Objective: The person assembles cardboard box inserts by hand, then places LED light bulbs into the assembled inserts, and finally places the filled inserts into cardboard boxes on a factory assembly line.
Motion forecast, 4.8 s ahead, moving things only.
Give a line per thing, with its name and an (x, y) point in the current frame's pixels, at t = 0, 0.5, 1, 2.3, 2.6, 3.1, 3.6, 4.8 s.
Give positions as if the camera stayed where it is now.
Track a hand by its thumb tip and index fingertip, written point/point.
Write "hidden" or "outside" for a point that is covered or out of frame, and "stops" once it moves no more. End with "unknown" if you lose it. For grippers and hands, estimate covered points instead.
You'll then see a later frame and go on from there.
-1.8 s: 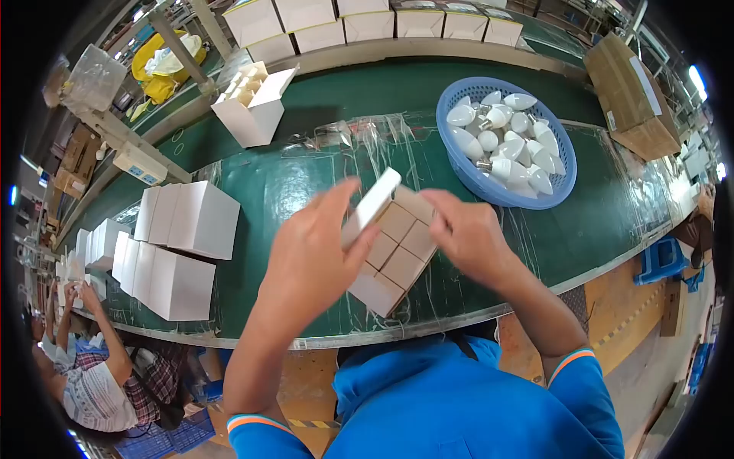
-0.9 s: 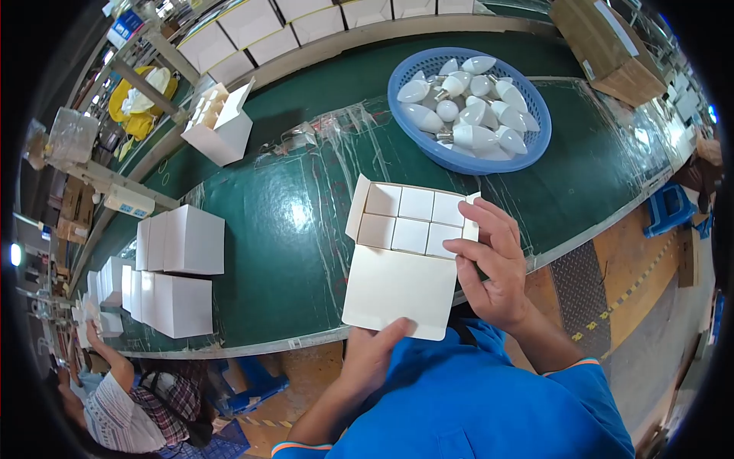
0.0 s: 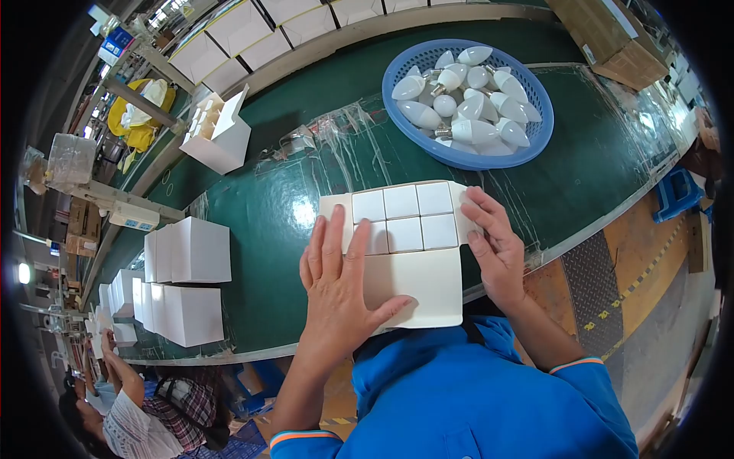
white cardboard carton with six inner boxes: (404, 227) (397, 222) (393, 221) (400, 244) (401, 243) (399, 245) stops
left hand: (400, 298)/(370, 227) (406, 289)/(354, 220) (401, 281)/(315, 220) (415, 286)/(359, 265) (416, 286)/(360, 265) (416, 284)/(360, 262) (415, 283)/(361, 261) (414, 283)/(373, 266)
right hand: (468, 237)/(460, 211) (443, 205)/(436, 182) (434, 207)/(432, 189) (417, 206)/(409, 196) (425, 224)/(407, 203) (399, 227)/(382, 215) (402, 228)/(394, 217) (371, 232)/(366, 225)

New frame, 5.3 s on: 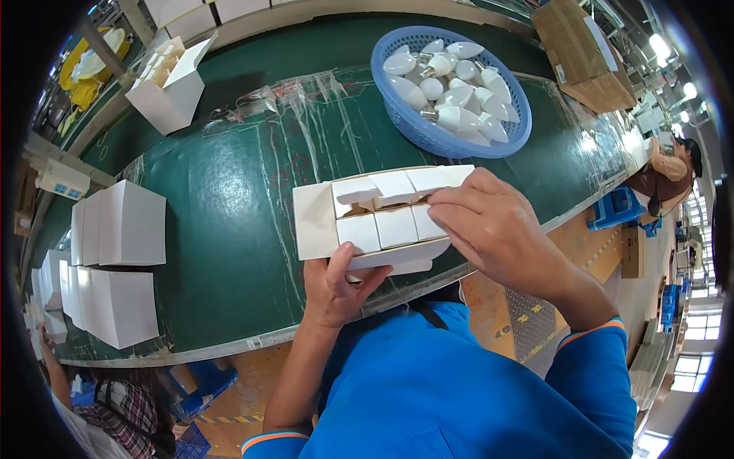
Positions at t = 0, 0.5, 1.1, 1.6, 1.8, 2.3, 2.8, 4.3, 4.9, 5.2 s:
white cardboard carton with six inner boxes: (390, 218) (390, 218) (389, 218) (385, 220) (383, 220) (383, 219) (384, 219) (387, 214) (390, 210) (347, 242)
left hand: (385, 266)/(349, 245) (384, 267)/(347, 245) (380, 261)/(355, 245) (381, 261)/(354, 245) (381, 260)/(353, 244) (381, 263)/(352, 245) (380, 262)/(350, 243) (386, 254)/(347, 189) (386, 256)/(348, 191) (347, 289)/(283, 225)
right hand: (452, 229)/(442, 212) (447, 236)/(445, 222) (436, 217)/(438, 208) (416, 238)/(403, 223) (412, 237)/(399, 223) (417, 238)/(406, 224) (404, 239)/(403, 227) (371, 240)/(366, 223) (366, 237)/(358, 224) (467, 229)/(448, 215)

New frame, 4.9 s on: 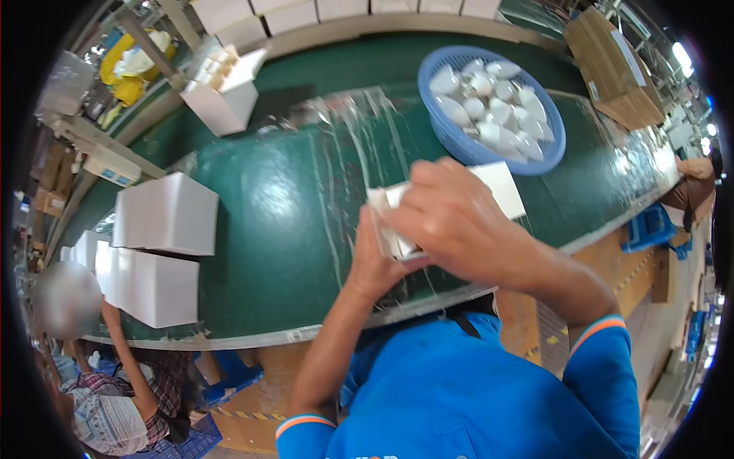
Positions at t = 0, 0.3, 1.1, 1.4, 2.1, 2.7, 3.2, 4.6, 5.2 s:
white cardboard carton with six inner boxes: (436, 218) (394, 246) (394, 237) (388, 245) (385, 247) (389, 270) (401, 272) (394, 262) (392, 257)
left hand: (427, 262)/(396, 200) (390, 290)/(335, 227) (376, 290)/(343, 243) (375, 290)/(342, 244) (369, 296)/(341, 259) (351, 364)/(306, 283) (423, 277)/(439, 252) (401, 270)/(405, 242) (401, 268)/(402, 243)
right hand: (415, 238)/(409, 226) (503, 236)/(487, 221) (496, 279)/(484, 273) (459, 249)/(449, 239) (432, 227)/(417, 211) (444, 253)/(436, 240) (461, 247)/(455, 236) (425, 247)/(424, 240) (421, 243)/(424, 237)

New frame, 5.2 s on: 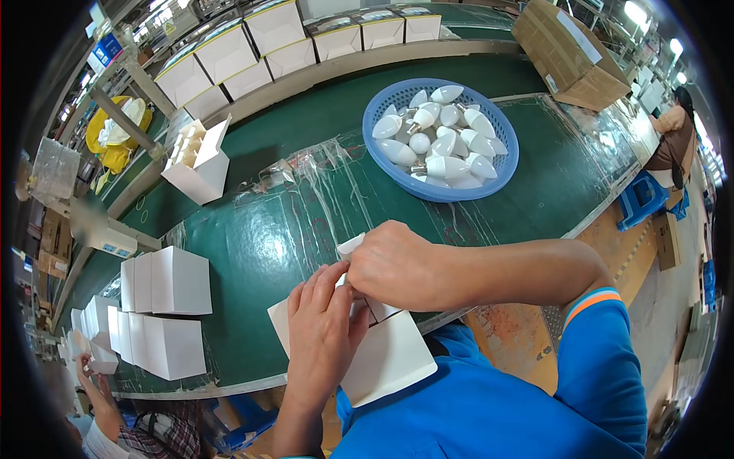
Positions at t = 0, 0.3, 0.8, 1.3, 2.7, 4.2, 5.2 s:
white cardboard carton with six inner boxes: (350, 303) (347, 308) (353, 303) (352, 303) (345, 308) (339, 321) (342, 321)
left hand: (360, 311)/(354, 291) (361, 312)/(353, 290) (362, 307)/(347, 287) (361, 310)/(346, 287) (359, 313)/(352, 293) (325, 277)/(312, 274) (342, 319)/(334, 305)
right hand: (374, 287)/(377, 281) (380, 284)/(384, 277) (384, 277)/(383, 270) (383, 277)/(382, 269) (380, 289)/(378, 283) (347, 313)/(341, 308) (356, 299)/(347, 290)

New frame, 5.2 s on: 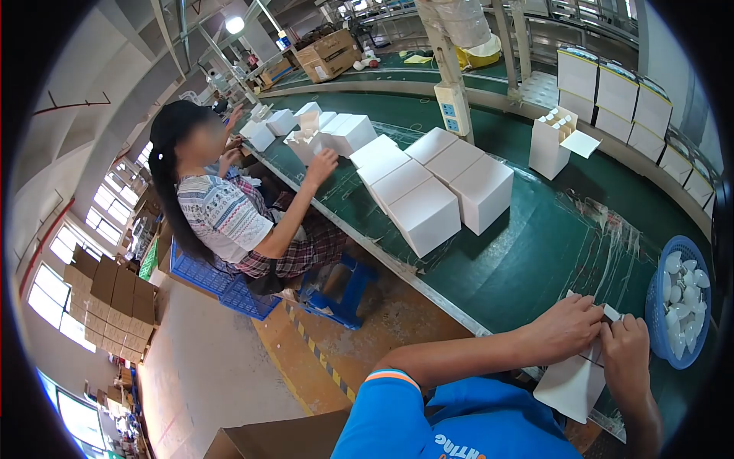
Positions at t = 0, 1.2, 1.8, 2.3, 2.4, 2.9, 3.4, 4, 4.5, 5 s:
white cardboard carton with six inner boxes: (583, 342) (589, 338) (590, 341) (595, 340) (599, 341) (595, 341) (596, 341) (593, 341) (574, 345) (577, 345)
white candle-shaped LED bulb: hidden hidden hidden (610, 328) (651, 313) (693, 302) stops
left hand: (585, 341)/(589, 328) (579, 344)/(591, 311) (579, 342)/(599, 309) (578, 344)/(601, 313) (575, 341)/(595, 313) (584, 312)/(593, 298) (585, 294)/(585, 291) (553, 313)/(566, 282) (540, 363)/(547, 333) (539, 361)/(550, 329)
right hand: (606, 338)/(607, 329) (605, 329)/(608, 326) (605, 328)/(610, 327) (638, 336)/(638, 314) (675, 322)/(678, 306) (632, 347)/(634, 335) (595, 332)/(594, 326) (585, 323)/(584, 321) stops

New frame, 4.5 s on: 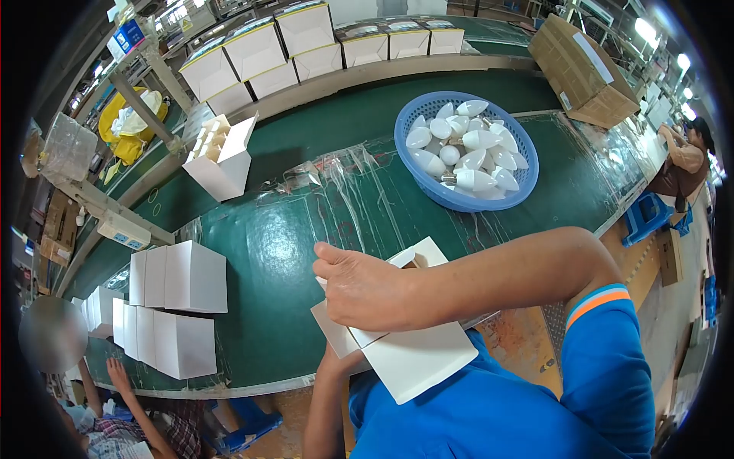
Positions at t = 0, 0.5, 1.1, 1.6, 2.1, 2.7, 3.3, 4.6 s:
white cardboard carton with six inner boxes: (388, 308) (389, 306) (391, 304) (391, 301) (395, 305) (397, 301) (393, 297) (365, 285)
left hand: (383, 341)/(364, 309) (381, 339)/(361, 306) (391, 331)/(354, 286) (388, 329)/(341, 280) (390, 329)/(346, 282) (394, 327)/(338, 275) (392, 327)/(340, 275) (364, 319)/(327, 282)
right hand: (358, 304)/(363, 299) (357, 311)/(357, 304) (357, 308)/(362, 303) (359, 307)/(367, 303) (365, 310)/(364, 306) (365, 303)/(365, 295) (362, 297)/(370, 290) (494, 119)/(494, 102)

